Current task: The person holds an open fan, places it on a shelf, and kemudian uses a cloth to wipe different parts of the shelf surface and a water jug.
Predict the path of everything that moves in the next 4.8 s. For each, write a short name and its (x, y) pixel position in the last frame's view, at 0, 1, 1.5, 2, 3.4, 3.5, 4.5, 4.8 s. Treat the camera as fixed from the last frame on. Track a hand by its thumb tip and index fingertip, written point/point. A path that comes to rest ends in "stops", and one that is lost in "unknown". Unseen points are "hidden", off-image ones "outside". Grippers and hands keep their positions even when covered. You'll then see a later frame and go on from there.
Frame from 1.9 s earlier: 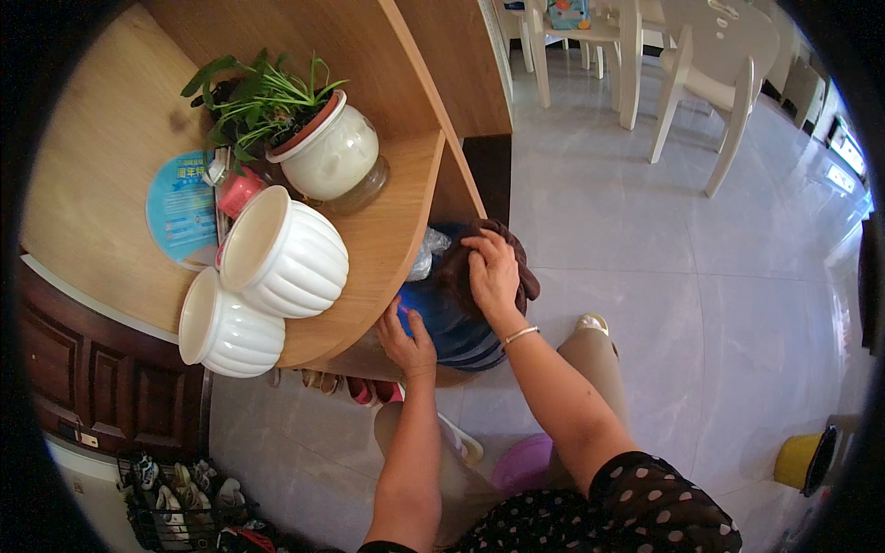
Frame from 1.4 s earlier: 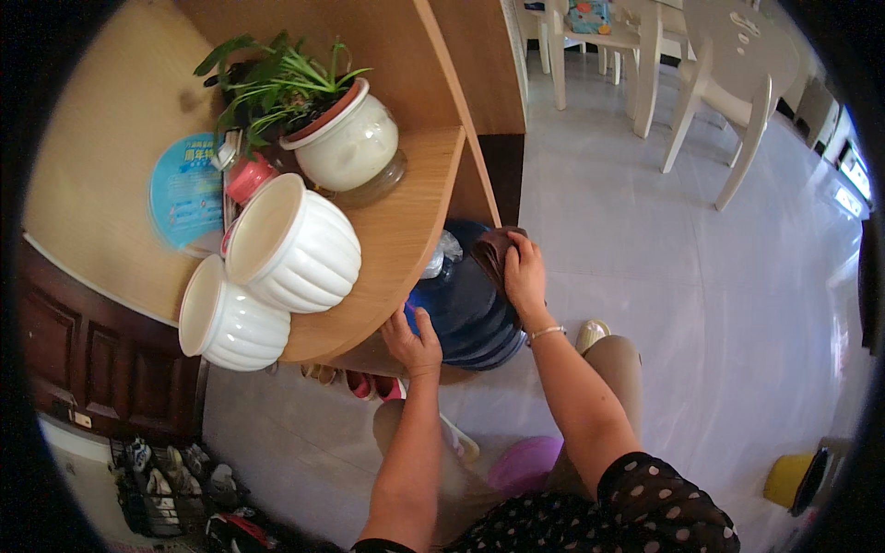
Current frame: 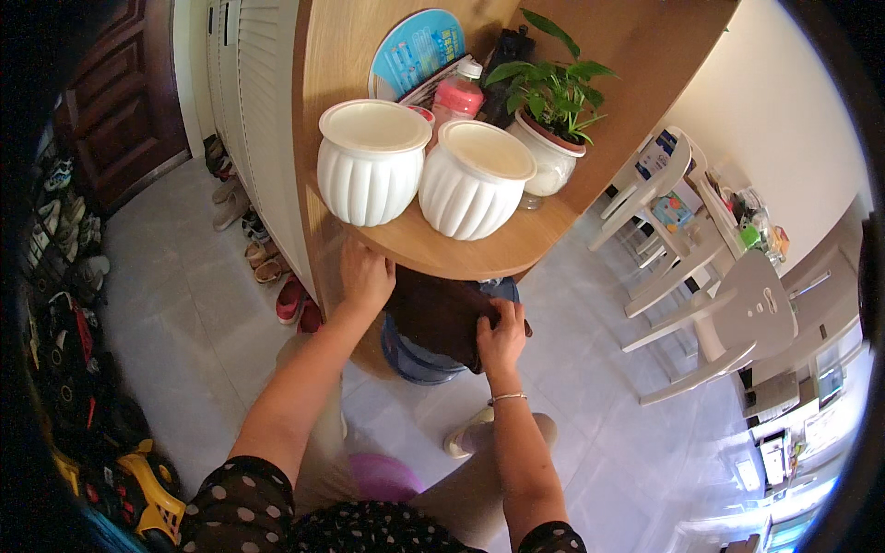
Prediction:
brown cloth: (442, 315) (462, 326) (446, 319) (440, 309) (441, 310) (442, 311) (456, 320) (457, 321)
left hand: (386, 259)/(385, 239) (431, 275)/(421, 247) (430, 275)/(418, 249) (425, 343)/(406, 300) (405, 253)/(394, 233) (402, 247)/(389, 225) (424, 267)/(401, 268) (423, 269)/(398, 273)
right hand: (488, 322)/(496, 306) (452, 321)/(475, 292) (455, 319)/(477, 290) (460, 324)/(475, 296) (478, 312)/(512, 302) (480, 313)/(514, 301) (505, 313)/(525, 293) (504, 312)/(525, 293)

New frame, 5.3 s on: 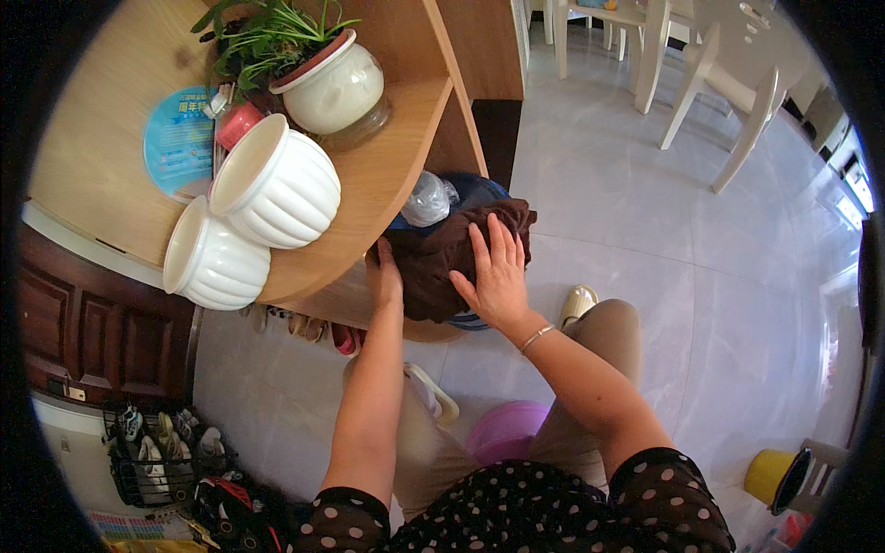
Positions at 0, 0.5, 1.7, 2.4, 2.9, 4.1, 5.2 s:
brown cloth: (442, 260) (443, 258) (444, 268) (433, 270) (444, 267) (439, 273) (454, 281)
left hand: (380, 237)/(374, 239) (416, 266)/(396, 245) (413, 226)/(396, 208) (399, 271)/(379, 256) (433, 272)/(414, 247) (401, 280)/(385, 273) (425, 299)/(423, 291)
right hand: (454, 273)/(475, 226) (459, 264)/(476, 220) (465, 241)/(479, 202) (450, 239)/(465, 207) (458, 233)/(468, 205) (461, 226)/(472, 201) (442, 237)/(457, 200)

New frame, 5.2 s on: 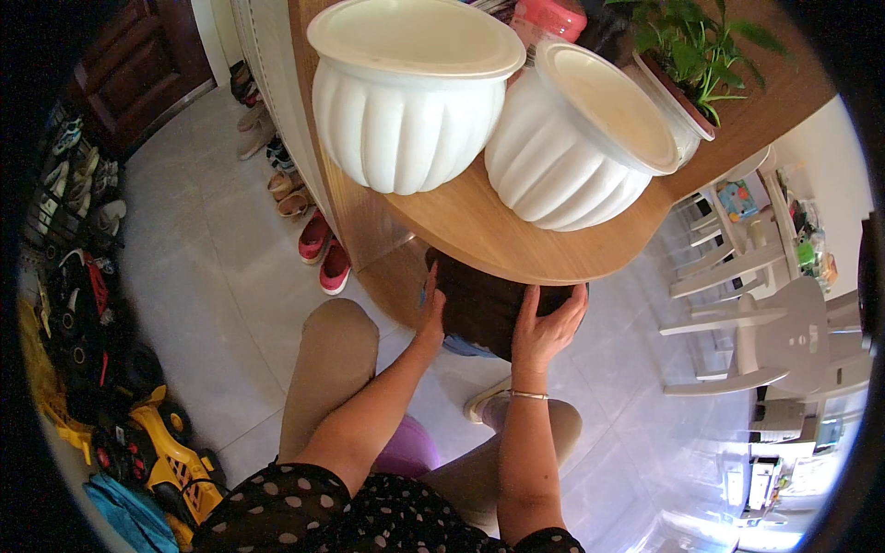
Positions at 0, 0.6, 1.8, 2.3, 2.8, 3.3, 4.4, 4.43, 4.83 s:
brown cloth: (484, 307) (489, 315) (515, 306) (549, 295) (554, 309) (523, 349) (464, 356) (463, 356) (506, 362)
left hand: (432, 287)/(429, 274) (482, 374)/(459, 331) (462, 207)/(455, 202) (485, 236)/(467, 204) (507, 249)/(486, 217) (496, 235)/(478, 209) stops
right hand: (535, 282)/(575, 272) (547, 290)/(554, 293) (539, 302)/(559, 293) (595, 295)/(614, 284) (563, 307)/(572, 295) (528, 328)/(541, 323) (466, 338)/(471, 335) (466, 337)/(469, 333) (509, 342)/(523, 338)

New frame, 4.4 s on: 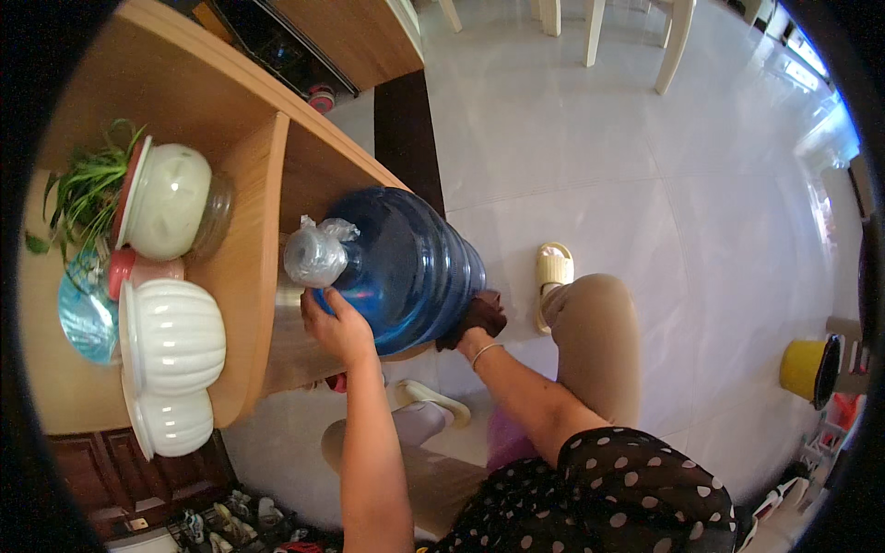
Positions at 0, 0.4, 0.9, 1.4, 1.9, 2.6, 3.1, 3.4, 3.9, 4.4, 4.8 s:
brown cloth: (477, 315) (461, 315) (469, 198) (480, 190) (461, 277) (427, 204) (432, 253) (445, 292) (388, 226) (471, 269) (466, 303)
large blue water jug: (394, 270) (394, 270) (394, 270) (394, 270) (394, 270) (386, 284) (375, 302) (377, 304) (377, 316) (377, 310) (375, 319)
left hand: (328, 287)/(310, 283) (335, 279)/(310, 280) (347, 274)/(321, 279) (353, 276)/(328, 276) (315, 299)/(299, 291) (318, 296)/(305, 288) (318, 310)/(305, 300) (318, 317)/(307, 305) (322, 334)/(302, 326) (319, 332)/(302, 322) (314, 324)/(299, 320)
right hand: (458, 306)/(461, 296) (437, 306)/(449, 282) (442, 213)/(441, 192) (472, 224)/(453, 181) (446, 270)/(453, 240) (401, 219)/(403, 203) (413, 252)/(417, 230) (427, 287)/(430, 252) (374, 236)/(365, 228) (464, 279)/(461, 265) (449, 312)/(458, 276)

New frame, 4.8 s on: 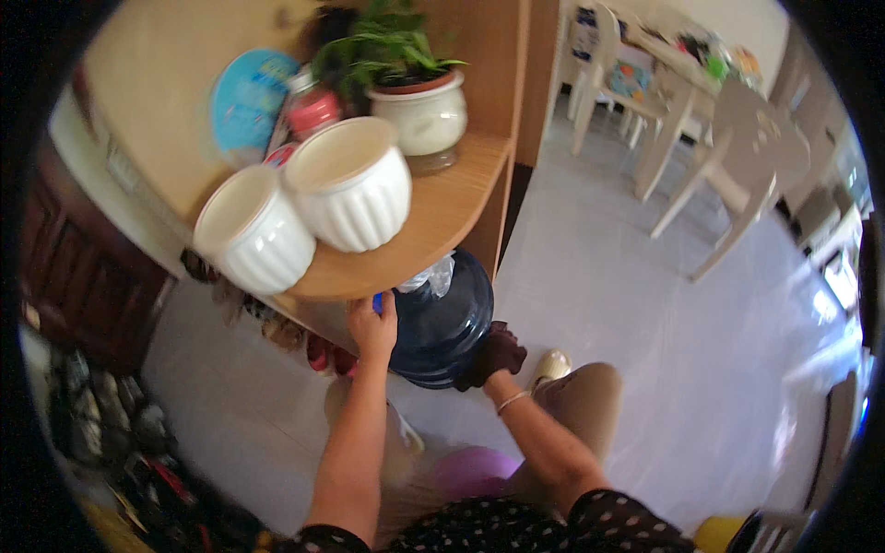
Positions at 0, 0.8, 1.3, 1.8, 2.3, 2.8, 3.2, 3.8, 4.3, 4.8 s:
brown cloth: (492, 355) (526, 267) (502, 300) (469, 342) (421, 333) (419, 331) (415, 332) (416, 329) (404, 323) (381, 332)
large blue water jug: (440, 318) (441, 322) (427, 327) (418, 321) (426, 319) stops
left hand: (385, 291)/(373, 280) (411, 292)/(394, 278) (403, 292)/(392, 279) (393, 276)/(400, 275) (375, 278)/(386, 271) (380, 281)/(384, 274) (375, 284)/(382, 279) (378, 284)/(381, 278) (363, 292)/(348, 277) (384, 313)/(377, 293)
right hand: (476, 354)/(498, 332) (485, 248)/(486, 236) (482, 243)/(487, 230) (449, 333)/(472, 307) (395, 336)/(393, 302) (396, 335)/(395, 301) (394, 337)/(394, 301) (394, 338)/(394, 299) (382, 320)/(382, 292) (398, 313)/(381, 285)

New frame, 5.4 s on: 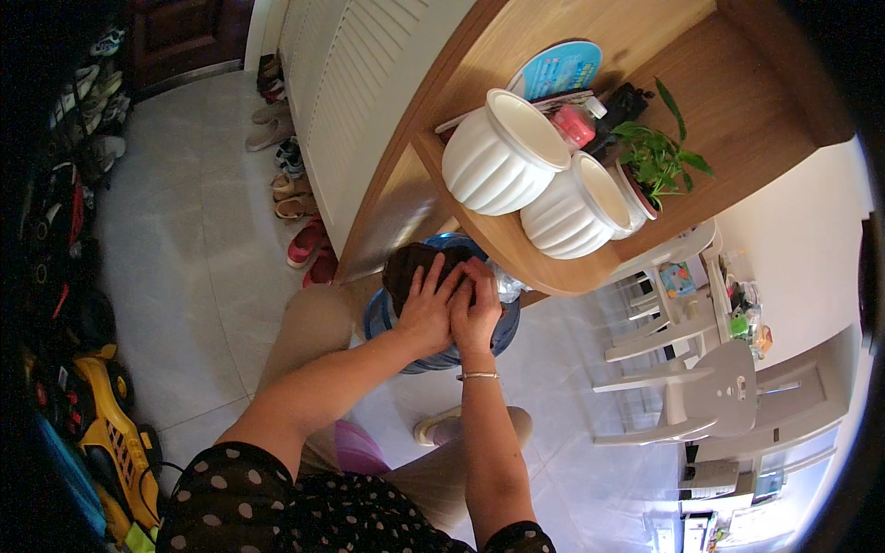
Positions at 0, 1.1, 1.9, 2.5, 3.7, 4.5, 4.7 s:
brown cloth: (419, 276) (432, 277) (438, 269) (422, 293) (427, 275) (423, 290) (425, 290)
left hand: (462, 320)/(473, 278) (471, 260)/(468, 229) (428, 259)/(426, 236) (438, 329)/(436, 296) (438, 304)/(420, 268) (459, 348)/(461, 312) (460, 347)/(462, 310)
right hand: (471, 281)/(469, 264) (478, 291)/(504, 281) (481, 287)/(507, 287) (481, 289)/(509, 288) stops

